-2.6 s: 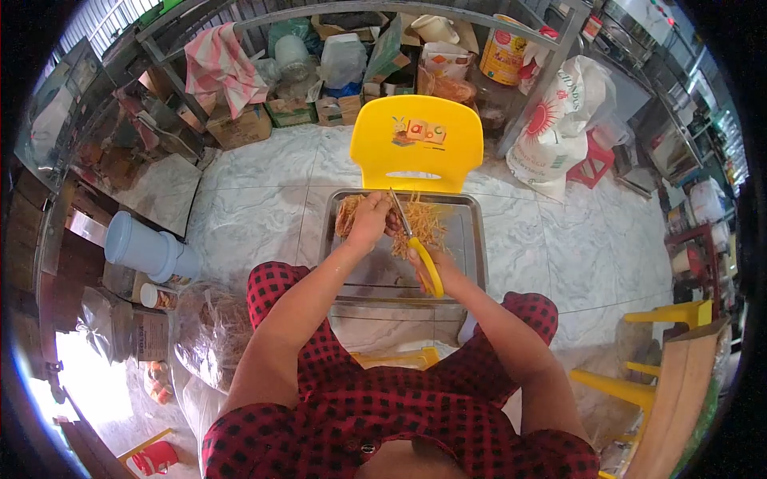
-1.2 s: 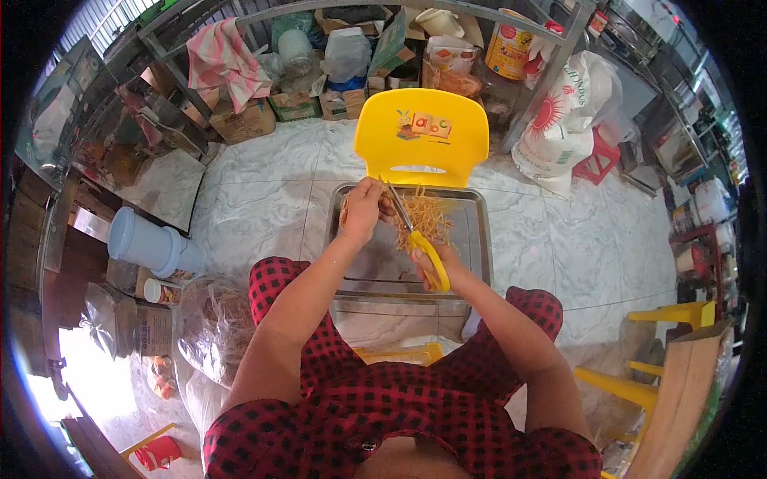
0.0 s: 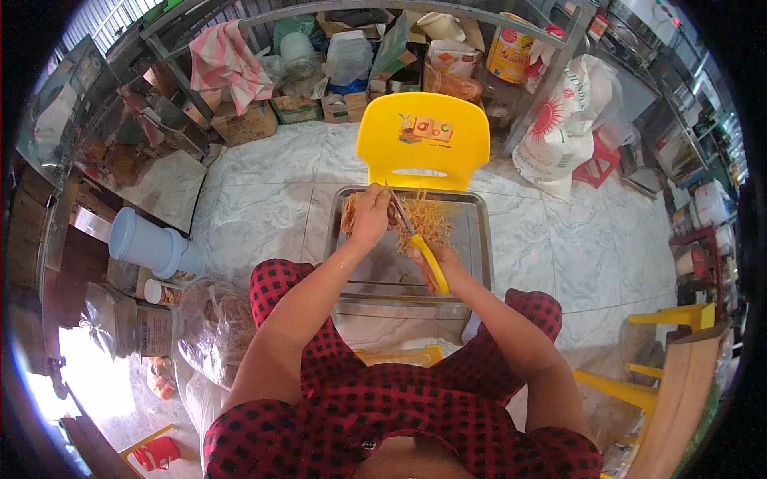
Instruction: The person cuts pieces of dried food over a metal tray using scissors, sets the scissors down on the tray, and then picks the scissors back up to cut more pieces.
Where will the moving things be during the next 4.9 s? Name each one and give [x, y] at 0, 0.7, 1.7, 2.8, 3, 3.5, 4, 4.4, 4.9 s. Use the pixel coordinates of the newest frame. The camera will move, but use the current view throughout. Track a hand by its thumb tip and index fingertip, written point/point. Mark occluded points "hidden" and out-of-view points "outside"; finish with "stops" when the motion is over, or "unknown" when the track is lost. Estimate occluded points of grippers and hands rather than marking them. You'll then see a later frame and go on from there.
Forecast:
yellow-handled scissors: [416, 238] [417, 241] [490, 207] [514, 192] [501, 192] [421, 235] [396, 225] [421, 191] [443, 188]
broad flat dried food piece: hidden hidden hidden hidden hidden hidden hidden [381, 212] [417, 219]
left hand: [386, 191]/[393, 199] [393, 201]/[394, 208] [403, 232]/[401, 218] [370, 203]/[365, 190] [353, 216]/[343, 210] [350, 215]/[345, 215] [336, 210]/[338, 211] [367, 219]/[366, 215] [400, 237]/[398, 231]
right hand: [412, 252]/[413, 259] [411, 252]/[414, 264] [500, 203]/[478, 228] [519, 187]/[496, 214] [506, 188]/[487, 216] [415, 243]/[423, 260] [390, 237]/[402, 253] [397, 225]/[410, 214] [425, 223]/[430, 212]

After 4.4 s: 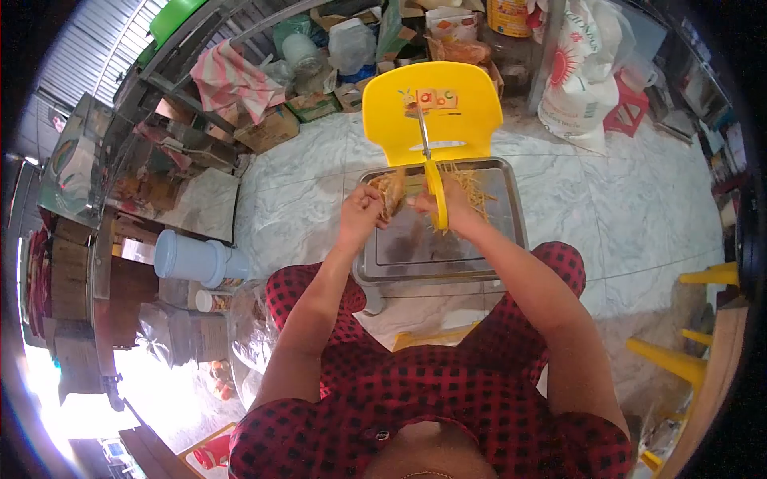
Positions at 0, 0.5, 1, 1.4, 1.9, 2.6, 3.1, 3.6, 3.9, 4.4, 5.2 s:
yellow-handled scissors: [430, 164] [448, 157] [455, 156] [458, 159] [473, 166] [452, 175] [472, 169] [468, 165] [474, 166] [478, 162] [465, 184]
broad flat dried food piece: [393, 192] [427, 194] [434, 191] [435, 196] [410, 195] [434, 216] [441, 219] [432, 211] [440, 209] [436, 210] [402, 184]
folded dried food piece: hidden hidden hidden hidden [450, 203] [447, 222] [426, 232] [402, 244] [403, 244] [405, 243] [400, 237]
left hand: [380, 200]/[379, 198] [414, 214]/[411, 208] [426, 214]/[423, 205] [427, 209]/[425, 207] [409, 192]/[413, 187] [438, 211]/[434, 214] [433, 206]/[435, 183] [440, 221]/[436, 189] [436, 226]/[443, 184] [434, 229]/[440, 185] [402, 179]/[406, 178]
right hand: [411, 202]/[424, 189] [434, 196]/[440, 183] [445, 198]/[451, 176] [447, 201]/[454, 184] [458, 194]/[464, 186] [451, 216]/[455, 202] [465, 204]/[458, 190] [459, 205]/[458, 191] [462, 203]/[455, 188] [461, 195]/[460, 183] [454, 217]/[463, 213]

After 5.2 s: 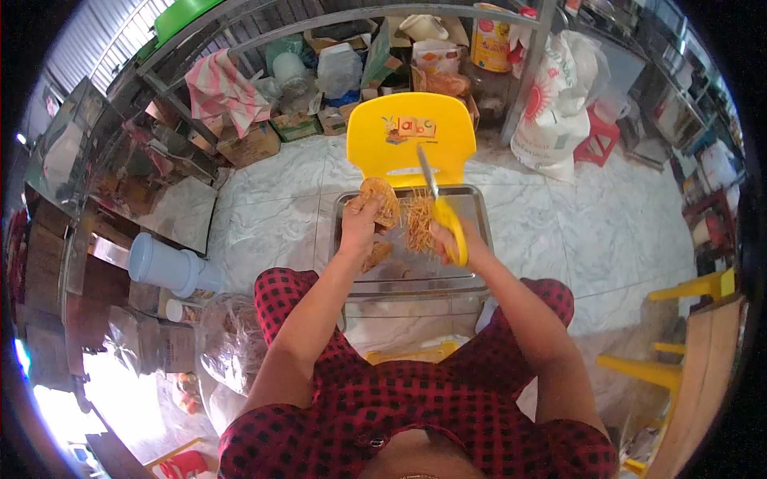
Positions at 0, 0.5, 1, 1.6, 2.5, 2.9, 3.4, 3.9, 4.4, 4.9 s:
yellow-handled scissors: [439, 204] [426, 237] [428, 228] [431, 233] [431, 234] [431, 233] [436, 234] [439, 233] [431, 236] [431, 237]
broad flat dried food piece: [381, 202] [387, 198] [393, 195] [395, 196] [398, 194] [396, 192] [399, 197] [408, 205] [393, 192] [395, 193]
left hand: [381, 198]/[384, 198] [389, 195]/[390, 192] [403, 196]/[398, 189] [405, 197]/[404, 191] [406, 195]/[405, 189] [404, 195]/[403, 191] [408, 198]/[406, 193] [417, 207]/[416, 202] [401, 193]/[401, 189] [404, 199]/[404, 193]
right hand: [428, 233]/[436, 231] [418, 261]/[429, 251] [425, 243]/[423, 249] [427, 249]/[428, 252] [427, 252]/[428, 251] [428, 247]/[431, 255] [431, 250]/[435, 258] [436, 244]/[436, 253] [428, 254]/[430, 257] [428, 252]/[430, 253]

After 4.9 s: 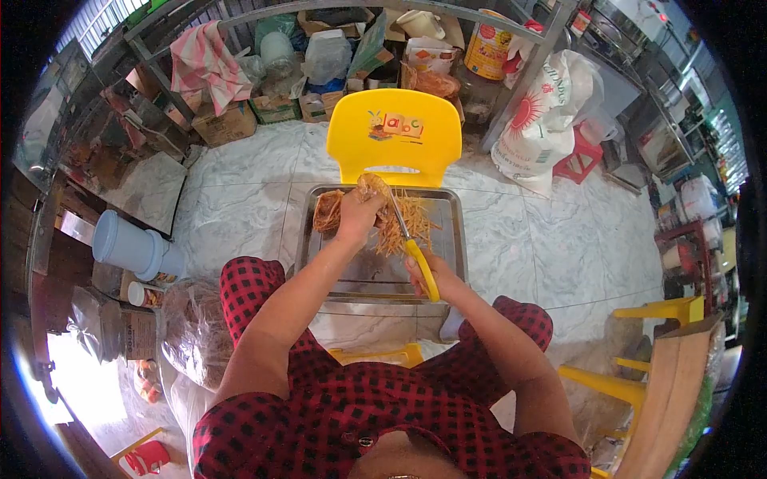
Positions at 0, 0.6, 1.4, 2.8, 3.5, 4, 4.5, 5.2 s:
left hand: [384, 200]/[384, 194] [382, 195]/[384, 193] [379, 196]/[382, 191] [385, 203]/[387, 198] [376, 196]/[379, 194] [367, 192]/[369, 190] [372, 196]/[374, 193] [386, 206]/[390, 208]

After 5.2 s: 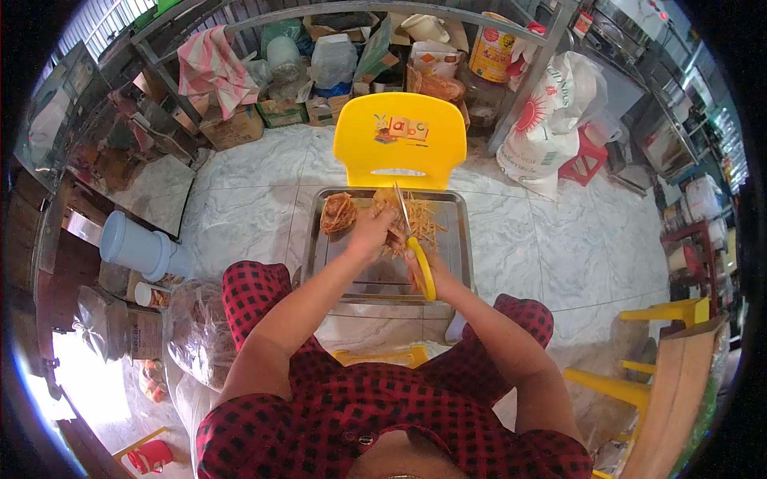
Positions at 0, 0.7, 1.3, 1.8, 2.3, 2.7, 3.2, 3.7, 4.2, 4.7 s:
broad flat dried food piece: [387, 208] [370, 195] [367, 192] [368, 195] [378, 203] [384, 209] [381, 209] [353, 191] stops
left hand: [392, 208]/[397, 210] [376, 195]/[380, 194] [373, 190]/[376, 190] [374, 195]/[377, 194] [382, 204]/[387, 203] [388, 211]/[392, 212] [389, 210]/[394, 215] [359, 186]/[362, 187] stops

